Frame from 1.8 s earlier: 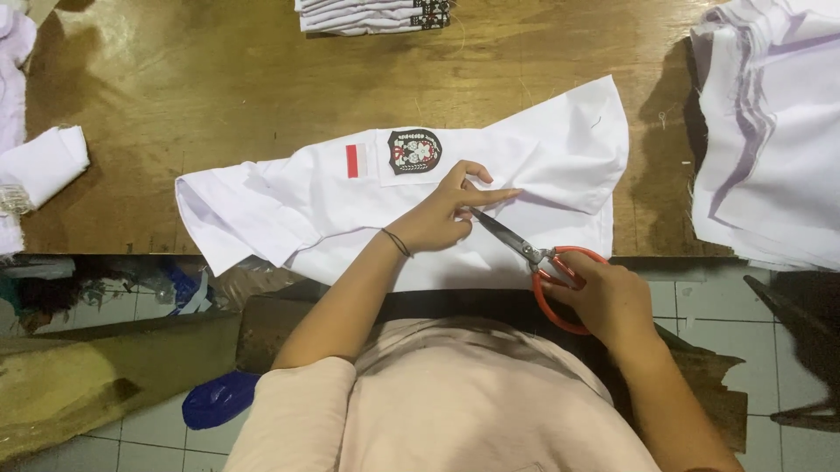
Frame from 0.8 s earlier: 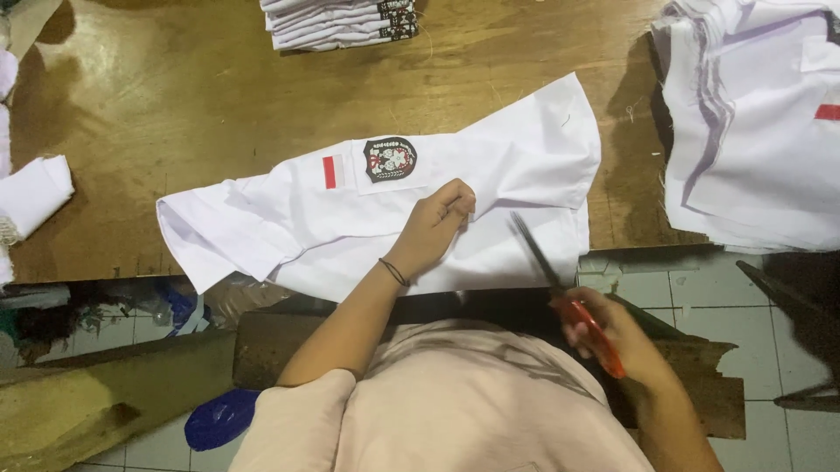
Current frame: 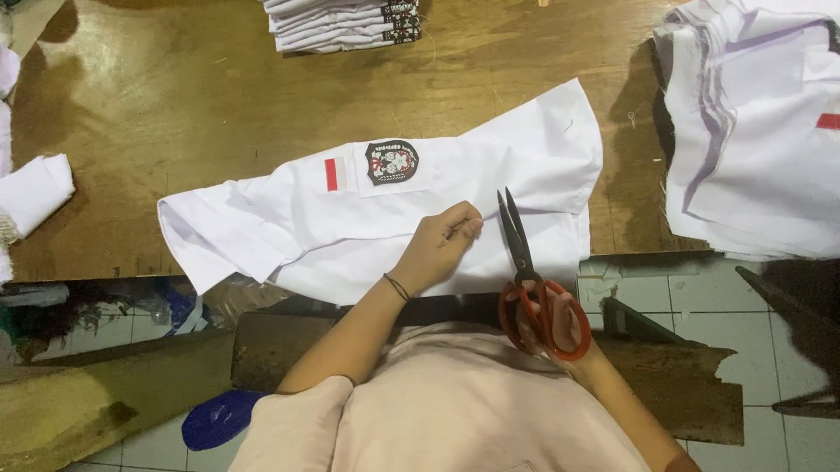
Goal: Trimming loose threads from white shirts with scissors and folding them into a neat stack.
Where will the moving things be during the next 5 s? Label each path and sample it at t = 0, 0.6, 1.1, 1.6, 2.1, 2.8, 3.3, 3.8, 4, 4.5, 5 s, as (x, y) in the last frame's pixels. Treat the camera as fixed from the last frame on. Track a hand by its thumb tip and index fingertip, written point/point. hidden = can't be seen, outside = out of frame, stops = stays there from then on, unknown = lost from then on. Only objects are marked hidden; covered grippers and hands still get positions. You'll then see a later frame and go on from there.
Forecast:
red-handled scissors: (526, 273) (528, 273) (527, 273) (619, 257) (633, 248) (634, 241) (625, 207) (611, 204) (620, 203) (630, 208) (632, 209)
left hand: (480, 220)/(480, 235) (490, 234)/(488, 248) (492, 238)/(489, 252) (425, 148)/(431, 150) (508, 208)/(510, 176) (512, 234)/(512, 224) (497, 255)/(506, 248) (367, 208)/(373, 190) (370, 219)/(377, 211) (307, 186)/(314, 197) (415, 208)/(417, 204)
right hand: (569, 297)/(510, 295) (584, 289)/(512, 296) (585, 290)/(513, 297) (671, 300)/(584, 279) (624, 283)/(595, 274) (610, 248)/(628, 248) (575, 225)/(622, 223) (593, 238)/(615, 221) (599, 235)/(620, 219) (606, 227)/(633, 217) (606, 234)/(630, 220)

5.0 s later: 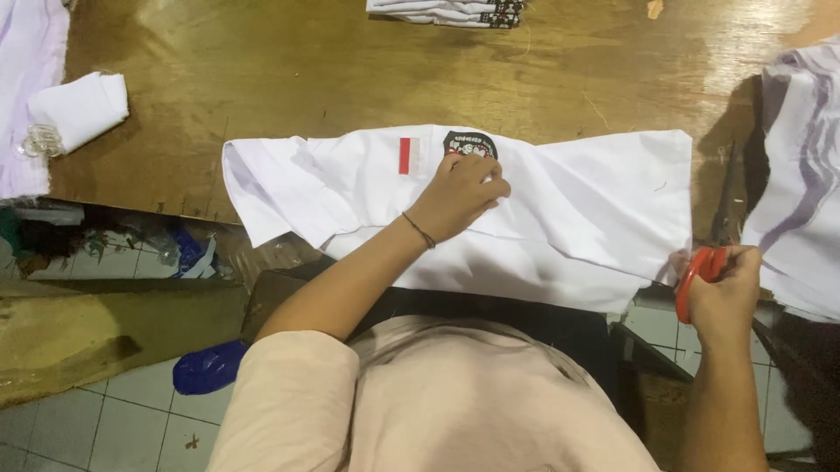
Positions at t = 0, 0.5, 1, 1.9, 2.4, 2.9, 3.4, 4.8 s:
red-handled scissors: (721, 244) (726, 245) (581, 243) (556, 215) (553, 214) (588, 217) (579, 220) (565, 213)
left hand: (491, 200)/(497, 196) (475, 183)/(494, 193) (495, 171)/(493, 180) (493, 159)/(498, 164) (496, 164)/(497, 169) (478, 158)/(479, 162) (484, 203)/(480, 178) (467, 178)/(468, 185)
right hand: (684, 264)/(716, 256) (692, 264)/(727, 271) (580, 272)/(605, 247) (557, 251)/(588, 225) (557, 245)/(581, 220) (583, 249)/(612, 231) (576, 253)/(612, 233) (570, 241)/(597, 215)

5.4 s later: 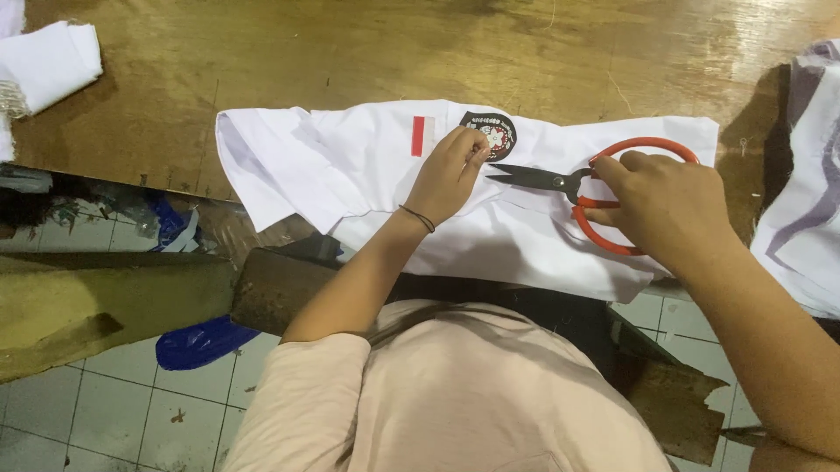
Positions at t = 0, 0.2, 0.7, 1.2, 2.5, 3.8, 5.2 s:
red-handled scissors: (571, 184) (570, 185) (613, 198) (589, 193) (575, 180) (594, 204) (537, 177)
left hand: (483, 149)/(484, 159) (481, 174)/(488, 150) (500, 178)/(500, 168) (500, 167)/(496, 171) (495, 157)/(494, 169) (454, 159)/(453, 172) (453, 146)/(452, 154)
right hand: (585, 205)/(603, 170) (580, 205)/(597, 167) (615, 229)/(641, 203) (598, 218)/(625, 189) (590, 202)/(607, 180) (594, 241)/(613, 210) (549, 200)/(567, 172)

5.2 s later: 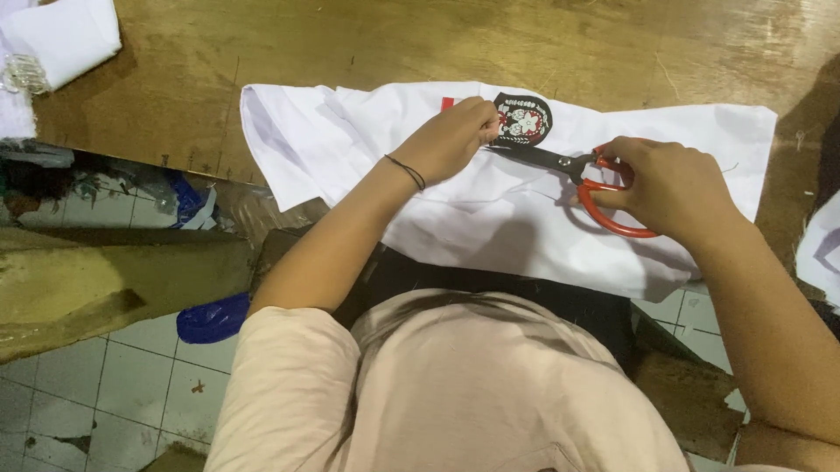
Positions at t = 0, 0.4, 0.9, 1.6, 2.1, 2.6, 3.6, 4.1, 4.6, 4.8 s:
red-handled scissors: (574, 167) (590, 168) (597, 169) (582, 175) (588, 172) (587, 176) (574, 172) (611, 171) (686, 59) (648, 36)
left hand: (486, 131)/(484, 140) (461, 86)/(455, 104) (480, 156)/(487, 149) (466, 140)/(480, 151) (432, 117)/(437, 120) (466, 146)/(462, 152) (459, 138)/(460, 142) (457, 154)/(455, 168) (494, 131)/(487, 92) (503, 168)/(500, 116)
right hand: (587, 193)/(607, 161) (600, 197)/(622, 167) (606, 198)/(628, 171) (598, 202)/(615, 170) (595, 201)/(616, 171) (597, 205)/(617, 174) (582, 202)/(603, 169) (616, 204)/(634, 173) (687, 93)/(718, 56) (667, 63)/(682, 35)

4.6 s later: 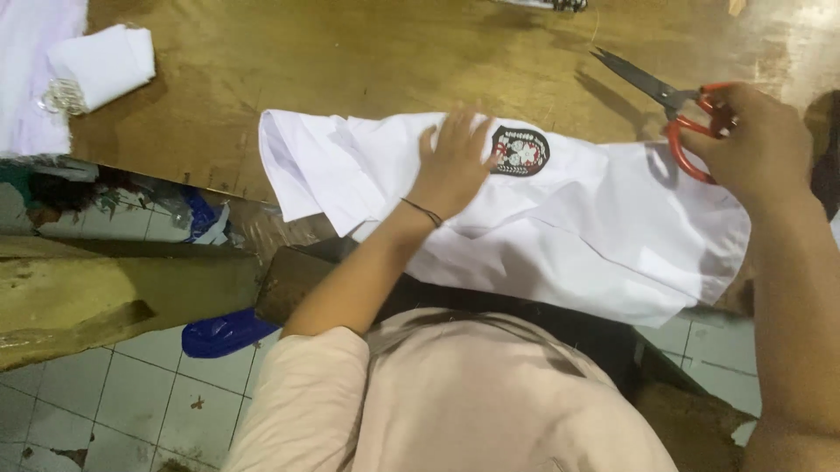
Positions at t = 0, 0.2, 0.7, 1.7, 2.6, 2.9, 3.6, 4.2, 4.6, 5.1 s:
red-handled scissors: (675, 101) (639, 80) (621, 75) (627, 78) stops
white shirt with badge and flag patch: (509, 210) (509, 210) (509, 210) (543, 214) (558, 231) (561, 230) (552, 210) (549, 206) (545, 207) (543, 210)
left hand: (496, 162)/(489, 126) (503, 196)/(501, 148) (400, 190)/(405, 166) (238, 144)/(208, 136) (452, 137)/(444, 130) (482, 140)/(466, 154) (500, 154)/(512, 120) (509, 173)/(502, 126) (513, 172)/(502, 125) (443, 131)/(442, 104)
right hand: (676, 132)/(704, 99) (657, 104)/(670, 80) (643, 96)/(655, 72) outside (821, 239)/(830, 237) (837, 252)/outside (744, 213)/(748, 182) (783, 225)/(839, 178) (794, 233)/(820, 201) (765, 226)/(760, 198)

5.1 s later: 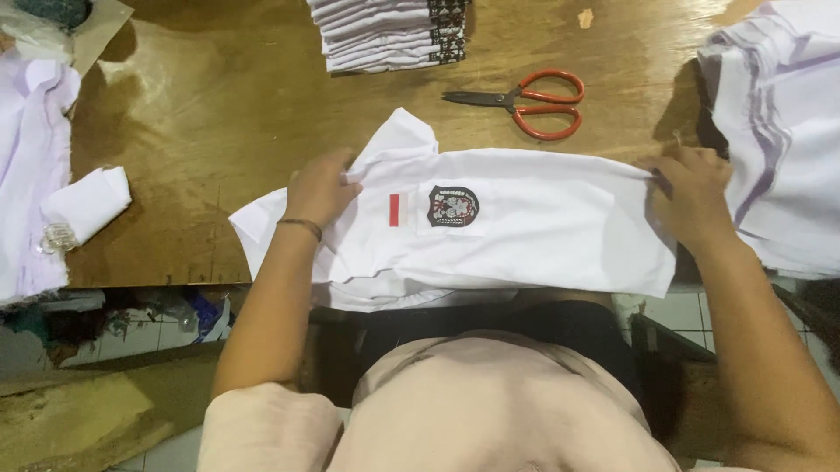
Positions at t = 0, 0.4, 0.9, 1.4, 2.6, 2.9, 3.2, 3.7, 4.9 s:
white shirt with badge and flag patch: (459, 226) (457, 245) (451, 250) (457, 237) (452, 235) (458, 233) (459, 236) (456, 236) (448, 234)
left hand: (359, 184)/(355, 162) (357, 263)/(362, 254) (395, 234)/(359, 175) (338, 188)/(322, 173) (395, 225)/(386, 230) (395, 240)/(389, 235) (395, 249)/(398, 240) (387, 253)/(393, 240) (357, 179)/(317, 110)
right hand: (659, 188)/(644, 166) (680, 234)/(670, 239) (678, 244)/(677, 251) (677, 236)/(692, 243) (569, 139)/(559, 168) (563, 131)/(567, 111) (449, 206)/(466, 204) (663, 91)/(651, 102) (440, 116)/(442, 62)

